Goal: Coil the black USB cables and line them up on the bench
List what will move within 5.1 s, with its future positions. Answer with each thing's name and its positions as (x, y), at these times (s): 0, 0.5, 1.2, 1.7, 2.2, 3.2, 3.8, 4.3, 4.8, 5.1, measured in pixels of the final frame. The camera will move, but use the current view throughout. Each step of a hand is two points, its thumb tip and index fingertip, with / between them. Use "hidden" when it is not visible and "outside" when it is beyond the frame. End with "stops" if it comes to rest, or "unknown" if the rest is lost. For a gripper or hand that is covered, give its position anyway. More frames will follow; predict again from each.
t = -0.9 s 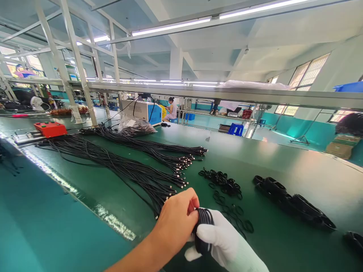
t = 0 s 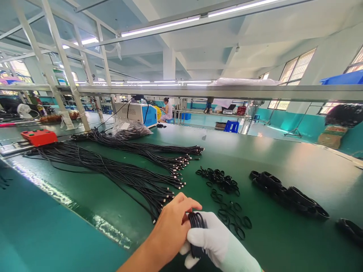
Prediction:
black USB cable: (197, 233) (199, 226) (200, 239) (210, 225) (243, 201) (221, 209) (220, 210) (218, 211) (204, 220) (209, 215)
black rubber band: hidden hidden hidden hidden hidden (202, 210) (201, 210) (200, 209) (211, 235) (202, 224)
left hand: (186, 217)/(199, 215) (186, 217)/(196, 210) (186, 222)/(192, 224) (194, 208)/(197, 205) (216, 211)/(219, 213) (197, 209)/(194, 217) unknown
right hand: (185, 236)/(179, 233) (192, 224)/(181, 219) (191, 245)/(181, 242) (208, 218)/(197, 214) (243, 191)/(227, 186) (208, 212)/(205, 196) unknown

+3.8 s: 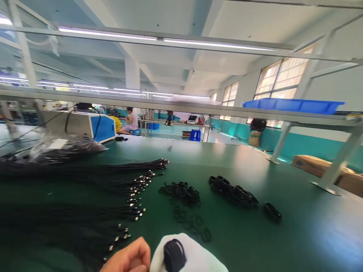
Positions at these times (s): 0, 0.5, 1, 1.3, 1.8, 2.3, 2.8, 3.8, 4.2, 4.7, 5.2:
black USB cable: (181, 236) (180, 237) (166, 254) (169, 248) (176, 253) (167, 267) (158, 252) (154, 248) (158, 253) (153, 259) (163, 248)
black rubber band: (162, 244) (162, 243) outside (164, 262) (164, 257) (163, 252) (163, 247) hidden hidden hidden (166, 237)

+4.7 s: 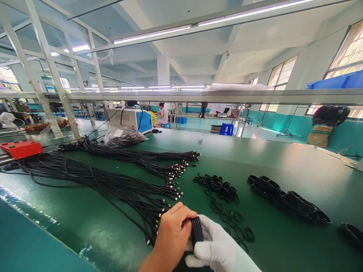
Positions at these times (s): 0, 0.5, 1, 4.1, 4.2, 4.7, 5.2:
black USB cable: (196, 232) (205, 225) (201, 224) (289, 187) stops
black USB cable: hidden hidden hidden (201, 256) (205, 249) (210, 206) (215, 223)
left hand: (184, 220)/(199, 219) (186, 198)/(189, 199) (190, 218)/(195, 226) (186, 223)/(190, 230) (193, 223)/(197, 233) (182, 204)/(187, 206) (186, 241)/(185, 246)
right hand: (195, 252)/(185, 220) (214, 222)/(191, 210) (201, 231)/(191, 216) (191, 255)/outside (193, 246)/(175, 263) (225, 217)/(203, 214) (207, 212)/(193, 214)

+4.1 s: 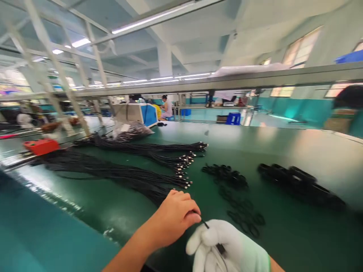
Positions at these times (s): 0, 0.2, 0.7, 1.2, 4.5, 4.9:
black USB cable: (213, 236) (216, 231) (220, 193) (226, 208) (216, 218) (215, 217)
left hand: (197, 208)/(201, 215) (204, 208)/(208, 217) (192, 192)/(197, 193) (198, 224)/(197, 228) (189, 201)/(193, 209) (200, 231)/(200, 234)
right hand: (204, 235)/(189, 252) (206, 228)/(189, 242) (236, 203)/(215, 200) (218, 198)/(203, 201) (222, 205)/(208, 196) (206, 208)/(198, 200)

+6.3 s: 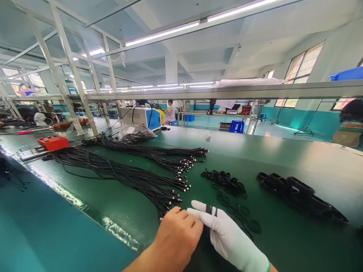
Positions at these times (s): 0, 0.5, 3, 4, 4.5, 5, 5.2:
black USB cable: (209, 219) (202, 241) (212, 249) (205, 229) (208, 222) (208, 226) (207, 227)
left hand: (196, 230)/(194, 234) (197, 225)/(195, 220) (204, 236)/(218, 243) (192, 215)/(204, 216) (192, 223)/(199, 217) (201, 242)/(201, 246) (194, 225)/(201, 225)
right hand: (199, 213)/(196, 204) (195, 244)/(192, 235) (231, 240)/(214, 214) (197, 229)/(188, 224) (204, 215)/(193, 211) (205, 219)/(194, 215) (203, 220)/(191, 217)

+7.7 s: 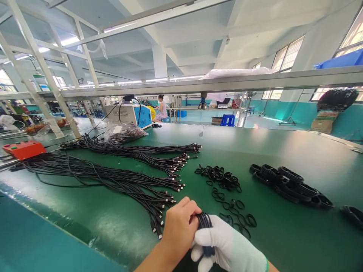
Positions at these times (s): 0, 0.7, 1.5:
black USB cable: (206, 233) (204, 222) hidden
left hand: (189, 218)/(199, 217) (209, 191)/(211, 192) unknown
right hand: (194, 237)/(188, 233) (197, 248)/(190, 229) unknown

